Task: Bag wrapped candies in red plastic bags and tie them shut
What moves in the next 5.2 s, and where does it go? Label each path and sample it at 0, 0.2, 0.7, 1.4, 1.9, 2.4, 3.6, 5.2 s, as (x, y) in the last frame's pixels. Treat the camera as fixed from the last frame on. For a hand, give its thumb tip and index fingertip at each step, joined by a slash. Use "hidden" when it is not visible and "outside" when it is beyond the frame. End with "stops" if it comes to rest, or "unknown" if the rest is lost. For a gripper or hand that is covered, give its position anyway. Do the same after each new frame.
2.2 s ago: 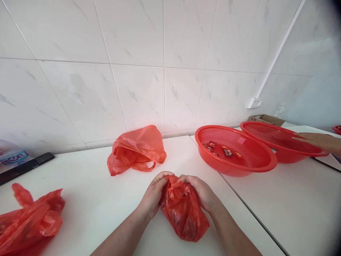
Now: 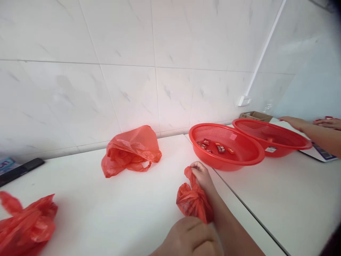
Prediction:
red plastic bag of candies: (194, 200) (197, 202) (121, 201) (7, 231) stops
red plastic bag: hidden hidden hidden hidden hidden (160, 170) (170, 174) (169, 180)
red plastic bag holding spare bags: (132, 151) (132, 151) (132, 151) (132, 151) (134, 152) (142, 148) (143, 146) (145, 144)
left hand: (220, 248)/(230, 253) (199, 226)/(197, 186) (99, 209)/(108, 192) (98, 193)/(107, 176) (129, 160)/(128, 156) (154, 187)/(154, 180) (157, 179)/(154, 170) (131, 163)/(129, 157)
right hand: (191, 168)/(193, 170) (192, 166)/(191, 173) (189, 169)/(188, 172) (184, 173)/(185, 177) (184, 172)/(185, 177) (170, 185)/(172, 166) (199, 170)/(194, 171) (184, 196)/(183, 187)

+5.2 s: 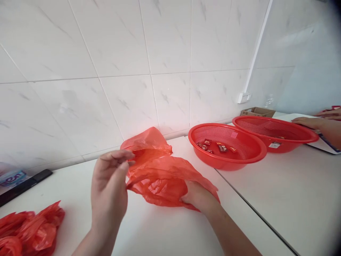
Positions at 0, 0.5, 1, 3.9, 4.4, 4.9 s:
red plastic bag: (168, 183) (169, 185) (180, 198) (179, 204) (180, 204) (182, 205)
handful of red wrapped candies: hidden hidden hidden (234, 177) (221, 173) (203, 168)
right hand: (186, 198)/(184, 189) (189, 198)/(198, 201) (189, 178)/(190, 183) (242, 191)/(228, 164) unknown

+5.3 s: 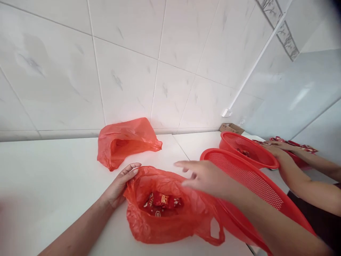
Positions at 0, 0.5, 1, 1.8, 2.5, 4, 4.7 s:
red plastic bag: (168, 206) (170, 206) (171, 199) (167, 209) (174, 196) (182, 195) (174, 182)
handful of red wrapped candies: hidden (233, 186) (225, 178) (170, 197) hidden hidden hidden
left hand: (139, 170)/(139, 165) (142, 172)/(140, 164) (142, 171)/(141, 163) (141, 172)/(140, 165) (139, 151)/(137, 145) (165, 171)/(174, 165) (153, 159)/(149, 165)
right hand: (184, 183)/(175, 165) (242, 189)/(235, 174) (219, 177)/(221, 179) (184, 201)/(171, 192) (215, 158)/(211, 161) (164, 165)/(166, 168) (166, 158)/(162, 153)

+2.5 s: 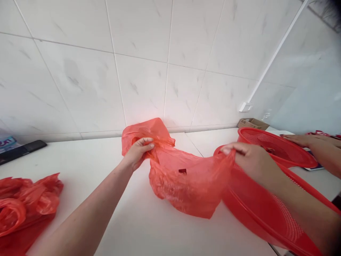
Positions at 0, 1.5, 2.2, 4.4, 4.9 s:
red plastic bag: (186, 181) (192, 178) (185, 167) outside outside
left hand: (155, 146)/(153, 141) (178, 163)/(186, 157) (167, 152)/(164, 157) outside (58, 173)/(54, 149)
right hand: (227, 152)/(224, 154) (178, 158)/(179, 160) (180, 152)/(175, 148) (170, 171)/(169, 171) (169, 172)/(167, 172)

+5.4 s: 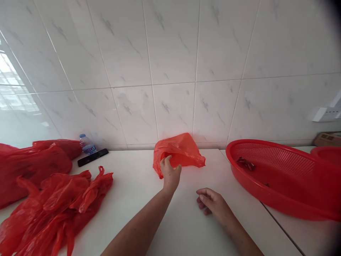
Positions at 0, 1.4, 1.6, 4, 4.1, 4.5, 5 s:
red plastic bag: hidden (216, 185) hidden hidden hidden (203, 199) (201, 196)
left hand: (178, 164)/(171, 155) (184, 179)/(185, 169) (197, 195)/(185, 165) (173, 184)/(166, 170) (200, 226)/(208, 229) unknown
right hand: (202, 195)/(197, 194) (229, 191)/(221, 184) unknown

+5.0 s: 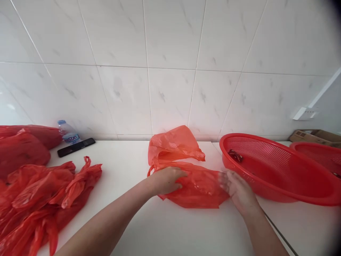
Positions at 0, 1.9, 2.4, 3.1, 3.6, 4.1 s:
red plastic bag: (194, 186) (185, 180) (185, 182) (186, 184) (188, 181) (189, 180)
handful of red wrapped candies: (235, 156) (235, 156) (231, 165) (222, 184) (185, 177) (185, 177)

